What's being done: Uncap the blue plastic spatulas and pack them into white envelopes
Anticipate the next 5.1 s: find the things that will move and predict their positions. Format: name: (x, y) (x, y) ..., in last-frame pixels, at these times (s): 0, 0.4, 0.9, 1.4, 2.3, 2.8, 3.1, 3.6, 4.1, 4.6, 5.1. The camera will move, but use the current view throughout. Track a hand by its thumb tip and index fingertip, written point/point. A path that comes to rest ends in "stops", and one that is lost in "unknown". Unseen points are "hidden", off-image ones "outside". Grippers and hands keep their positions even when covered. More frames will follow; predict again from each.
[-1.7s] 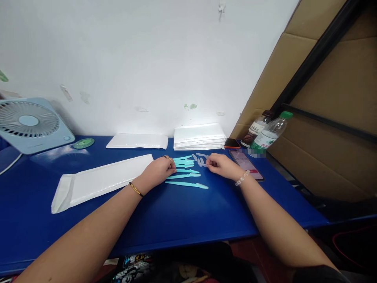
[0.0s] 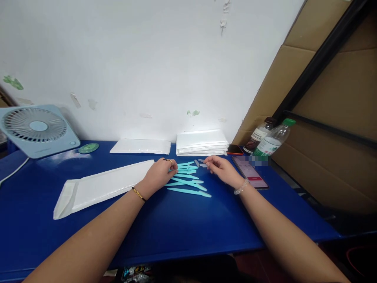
left hand: (177, 171)/(176, 172) (178, 171)/(176, 172) (180, 173)/(178, 176) (187, 179)/(182, 181) (180, 172)/(178, 174) (186, 178)/(181, 180) (177, 172)/(176, 172) (178, 169)/(176, 171) (180, 167)/(177, 171) (183, 171)/(180, 174) (177, 174)/(175, 176)
right hand: (207, 164)/(205, 164) (205, 165)/(205, 168) (203, 168)/(201, 170) (211, 164)/(210, 168) (209, 170)/(208, 169) (202, 176)/(200, 176) (204, 166)/(196, 166) (206, 165)/(205, 165) (208, 161)/(207, 164) (210, 159)/(209, 163) (216, 167)/(217, 167)

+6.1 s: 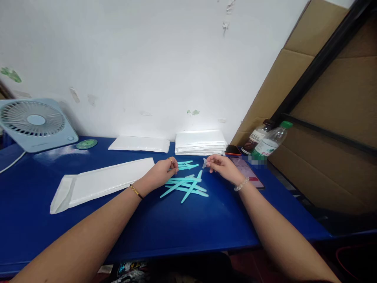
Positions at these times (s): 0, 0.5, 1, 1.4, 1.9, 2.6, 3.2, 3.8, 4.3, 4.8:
left hand: (179, 169)/(177, 170) (178, 169)/(176, 170) (184, 172)/(181, 174) (173, 168)/(176, 165) (174, 168)/(172, 170) (176, 165)/(172, 166) (175, 171)/(172, 175) (178, 169)/(175, 171) (173, 165)/(173, 162) (173, 164)/(172, 169)
right hand: (207, 164)/(207, 163) (209, 159)/(207, 162) (200, 166)/(200, 170) (208, 166)/(204, 165) (207, 163)/(206, 164) (210, 157)/(209, 161) (206, 162)/(204, 162) (201, 168)/(199, 167) (212, 161)/(209, 157) (205, 166)/(204, 166)

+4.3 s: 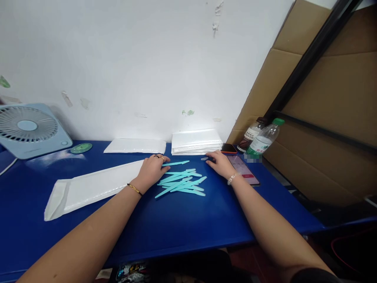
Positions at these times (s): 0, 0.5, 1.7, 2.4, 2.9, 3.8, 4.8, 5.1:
white padded envelope: (97, 187) (97, 187) (97, 187) (97, 187) (97, 187) (99, 187) (151, 177) (152, 176)
bunch of blue plastic spatulas: (181, 182) (181, 182) (181, 182) (186, 179) (187, 170) (209, 163) (199, 177) (196, 175)
left hand: (169, 166)/(169, 162) (169, 165)/(168, 170) (176, 170)/(175, 171) (175, 183)/(177, 180) (180, 166)/(189, 151) (144, 167)/(141, 151) (166, 193)/(172, 157) (165, 184)/(174, 155)
right hand: (208, 160)/(205, 157) (201, 166)/(200, 165) (199, 166)/(191, 163) (189, 185)/(184, 177) (184, 172)/(185, 173) (196, 157)/(192, 155) (197, 188)/(198, 182) (201, 187)/(203, 182)

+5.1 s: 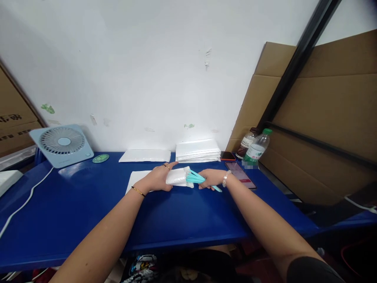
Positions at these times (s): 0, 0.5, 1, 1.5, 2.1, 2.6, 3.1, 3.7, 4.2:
white padded envelope: (160, 180) (165, 176) (166, 168) (161, 171) (174, 150) (179, 158) (180, 145) (198, 143) (198, 143)
bunch of blue plastic spatulas: (197, 178) (195, 172) (184, 156) (175, 141) hidden hidden hidden hidden hidden
left hand: (171, 188)/(178, 162) (175, 182)/(182, 157) (176, 172)/(173, 148) (165, 164)/(168, 145) (174, 162)/(173, 159) (174, 164)/(175, 158) (154, 150)/(150, 140) (144, 159)/(142, 158) (142, 156)/(141, 156)
right hand: (202, 190)/(204, 186) (205, 184)/(205, 180) (185, 160)/(179, 153) (175, 155)/(170, 150) (168, 124)/(164, 124) (178, 147)/(188, 151) (194, 126)/(201, 135) (193, 138)/(195, 131) (164, 163)/(163, 162)

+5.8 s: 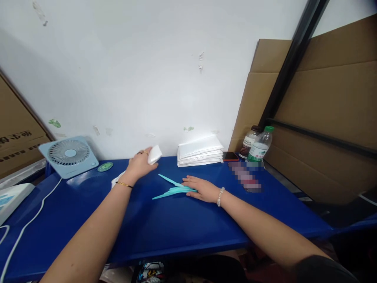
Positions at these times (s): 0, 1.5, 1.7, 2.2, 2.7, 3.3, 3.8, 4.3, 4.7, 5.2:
white padded envelope: (139, 164) (130, 182) stops
bunch of blue plastic spatulas: (176, 189) (184, 190) stops
left hand: (151, 160)/(147, 151) (184, 181)/(183, 182) (185, 176)/(183, 178) (184, 176)/(185, 171) (186, 187)/(183, 189) (181, 180)/(179, 181) (186, 184)/(184, 184) (177, 177)/(178, 177) (189, 185)/(187, 186) (177, 176)/(178, 177)
right hand: (187, 195)/(180, 186) (193, 181)/(194, 180) (198, 176)/(199, 177) (205, 175)/(203, 174) (198, 187)/(199, 186) (203, 177)/(204, 178) (197, 186)/(198, 184) (203, 178)/(204, 177) (199, 189)/(201, 187) (203, 176)/(205, 175)

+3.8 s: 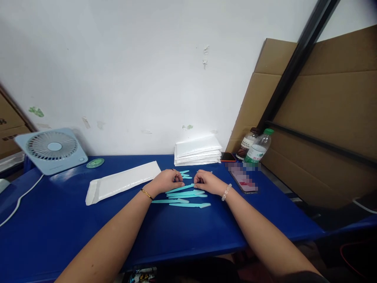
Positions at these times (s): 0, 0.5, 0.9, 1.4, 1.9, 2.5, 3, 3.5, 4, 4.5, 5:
blue plastic spatula: (190, 205) (190, 205) (190, 205) (190, 205) (190, 205) (190, 205) (190, 205) (190, 205) (190, 205) (190, 206) (188, 185)
left hand: (183, 184)/(181, 184) (174, 177)/(175, 177) (186, 186)/(184, 186) (174, 176)/(175, 176) (184, 186)/(183, 187) (182, 180)/(181, 180) (175, 177)/(176, 177) (177, 193)/(176, 193) (178, 179)/(176, 181) (189, 208)/(188, 201) (182, 185)/(181, 187)
right hand: (194, 186)/(196, 185) (201, 178)/(202, 178) (196, 190)/(199, 188) (201, 177)/(203, 176) (195, 185)/(197, 185) (198, 196)/(201, 192) (202, 177)/(204, 176) (192, 190)/(192, 190) (196, 178)/(196, 180) (202, 184)/(203, 186) (200, 185)/(202, 186)

